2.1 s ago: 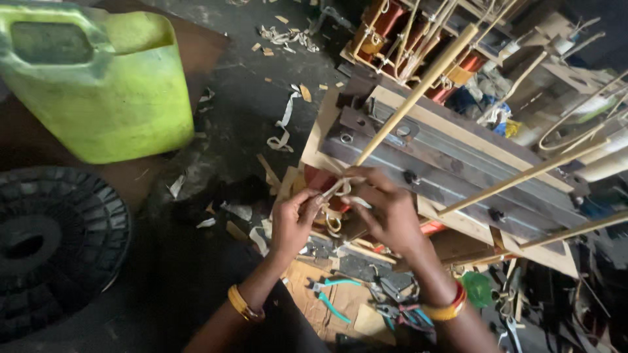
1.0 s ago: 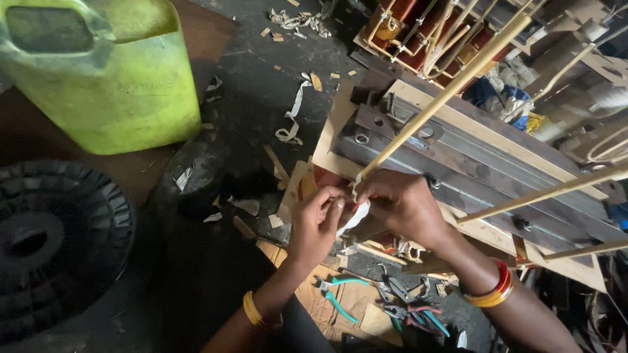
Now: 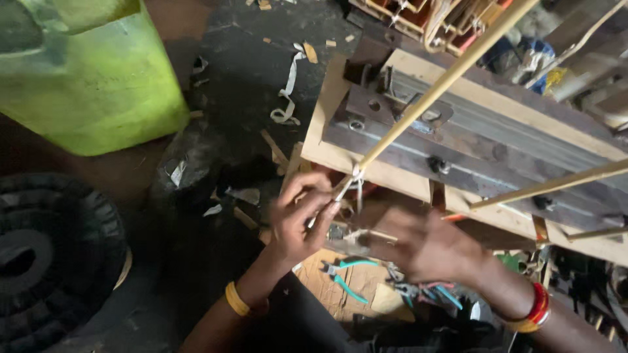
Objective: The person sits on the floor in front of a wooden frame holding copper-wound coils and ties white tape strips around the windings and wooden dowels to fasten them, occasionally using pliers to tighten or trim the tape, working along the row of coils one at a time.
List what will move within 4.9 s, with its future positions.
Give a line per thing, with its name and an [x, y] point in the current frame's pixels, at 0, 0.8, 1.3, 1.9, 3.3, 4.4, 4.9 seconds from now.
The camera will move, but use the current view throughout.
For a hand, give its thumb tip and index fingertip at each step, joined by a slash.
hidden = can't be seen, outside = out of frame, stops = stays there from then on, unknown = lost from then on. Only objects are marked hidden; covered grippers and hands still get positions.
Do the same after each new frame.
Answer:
teal-handled cutting pliers: [343, 276] [343, 276] [351, 272] [367, 196] [346, 194] [416, 306] [416, 306]
long white tape strip: [348, 196] [368, 229] [324, 281] [306, 284] [318, 275] [475, 250] [464, 187]
left hand: [332, 200]/[331, 199] [367, 192]/[351, 193] [351, 179]/[347, 177] [349, 182]/[353, 187] [339, 189]/[333, 191] [368, 240]/[365, 226] [461, 188]/[474, 173]
right hand: [380, 239]/[369, 234] [338, 296]/[345, 263] [346, 281]/[346, 269] [358, 213]/[362, 208] [342, 213]/[344, 201] [475, 266]/[461, 273] [472, 201]/[473, 193]

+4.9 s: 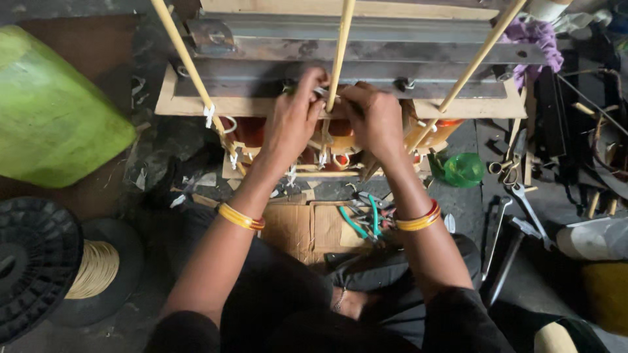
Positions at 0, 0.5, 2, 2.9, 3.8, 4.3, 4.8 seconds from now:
long white tape strip: [325, 95] [336, 134] [340, 117] [330, 128] [332, 129] [335, 141] [338, 124]
left hand: [323, 96]/[323, 78] [332, 166]/[329, 158] [320, 119]/[319, 120] [325, 113]/[334, 113] [331, 126]/[339, 126] [330, 129]/[330, 134] [338, 133]/[338, 130]
right hand: [339, 105]/[337, 98] [339, 147]/[342, 143] [337, 123]/[332, 123] [342, 130]/[337, 131] [340, 143]/[340, 130] [342, 125]/[336, 132] [333, 125]/[330, 130]

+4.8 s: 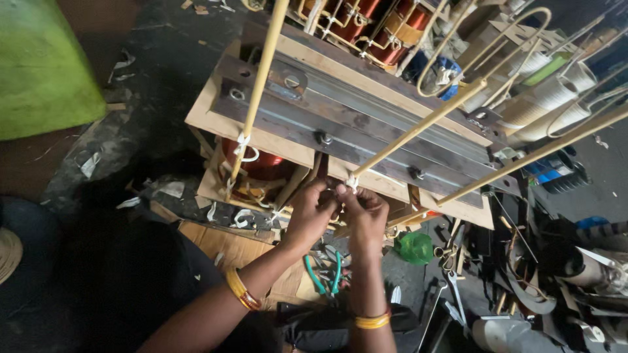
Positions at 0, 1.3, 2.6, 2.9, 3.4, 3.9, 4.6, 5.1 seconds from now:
teal-handled cutting pliers: [326, 277] [326, 277] [326, 277] [326, 277] [326, 277] [326, 277] [326, 277] [353, 287]
long white tape strip: [348, 189] [345, 203] [347, 193] [349, 195] [352, 220] [369, 198] [341, 199] [280, 246]
left hand: [344, 197]/[345, 194] [344, 207]/[342, 200] [340, 206]/[339, 190] [341, 203]/[344, 191] [341, 214]/[332, 208] [330, 205]/[335, 194] [343, 192]/[341, 193] [343, 197]/[344, 190]
right hand: [346, 190]/[341, 193] [352, 207]/[346, 193] [355, 210]/[353, 201] [351, 205]/[353, 202] [365, 230]/[361, 228] [389, 188]/[372, 204] [326, 295]/[309, 280] [346, 299]/[348, 290]

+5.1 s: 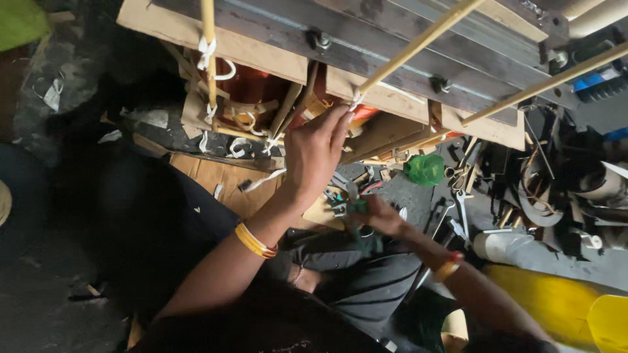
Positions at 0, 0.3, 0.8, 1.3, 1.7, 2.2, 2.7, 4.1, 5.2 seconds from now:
teal-handled cutting pliers: [358, 211] [369, 237] [365, 138] [369, 126] [372, 125] [372, 141] [315, 214] [335, 226] [335, 226]
long white tape strip: [275, 176] [355, 109] [357, 111] [333, 171] [332, 164] [322, 172] [318, 124] [336, 194] hidden
left hand: [347, 114]/[348, 106] [349, 116]/[351, 110] [353, 114]/[364, 121] [357, 115]/[358, 130] [355, 113]/[354, 129] [341, 119]/[340, 134] [313, 132]/[324, 104] [336, 196]/[345, 187] [365, 170]/[363, 171]
right hand: [351, 221]/[354, 212] [369, 243]/[363, 245] [367, 154]/[369, 144] [369, 142]/[372, 114] [365, 139]/[371, 111] [360, 155]/[359, 158] [309, 225]/[319, 212] [325, 210]/[329, 202] [372, 165]/[366, 155]

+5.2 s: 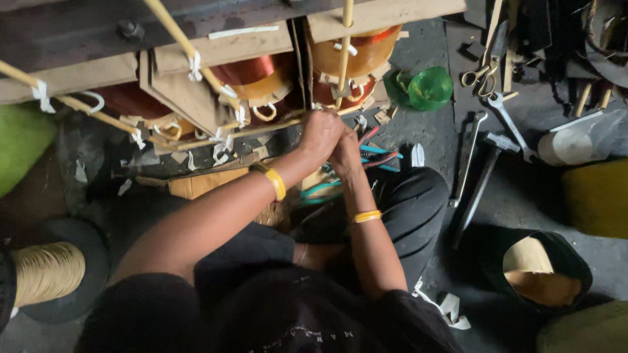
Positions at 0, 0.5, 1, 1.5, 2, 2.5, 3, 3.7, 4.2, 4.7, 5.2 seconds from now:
left hand: [332, 120]/[331, 123] [287, 138]/[289, 138] [294, 129]/[291, 128] [299, 123]/[294, 127] [295, 111]/[291, 109] [302, 123]/[302, 128] [319, 132]/[317, 127] [316, 129]/[320, 125] [316, 132]/[321, 126] [318, 131]/[319, 127] [316, 132]/[313, 126]
right hand: [331, 113]/[321, 106] [313, 132]/[307, 136] [309, 120]/[302, 124] [306, 114]/[294, 105] [309, 120]/[299, 117] [328, 114]/[320, 110] [315, 135]/[315, 122] [322, 142]/[319, 142] [325, 145]/[320, 146] [315, 125]/[311, 130] [321, 122]/[319, 129]

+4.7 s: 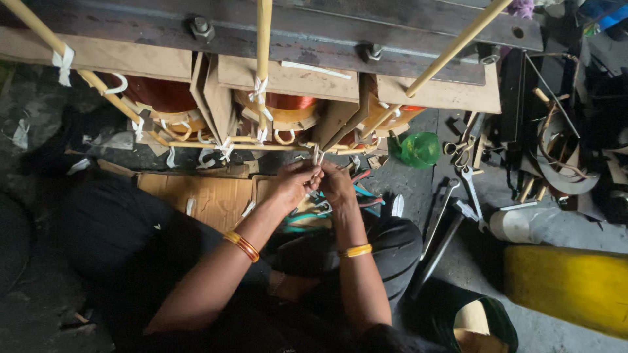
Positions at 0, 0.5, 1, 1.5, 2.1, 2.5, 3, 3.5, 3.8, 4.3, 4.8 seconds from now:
left hand: [322, 167]/[322, 162] [318, 166]/[317, 160] [305, 166]/[312, 165] [307, 157]/[311, 155] [318, 160]/[323, 162] [321, 156]/[323, 156] [322, 164]/[327, 158] [320, 171]/[313, 150] [320, 175]/[321, 157] [320, 169]/[321, 163] [312, 163]/[313, 157]
right hand: [317, 159]/[312, 163] [326, 158]/[322, 164] [328, 174]/[325, 176] [351, 169]/[344, 165] [317, 163]/[312, 150] [335, 169]/[326, 154] [326, 164]/[331, 158] [324, 170]/[329, 174] [326, 174]/[329, 172] [320, 169]/[317, 175] [325, 176]/[331, 174]

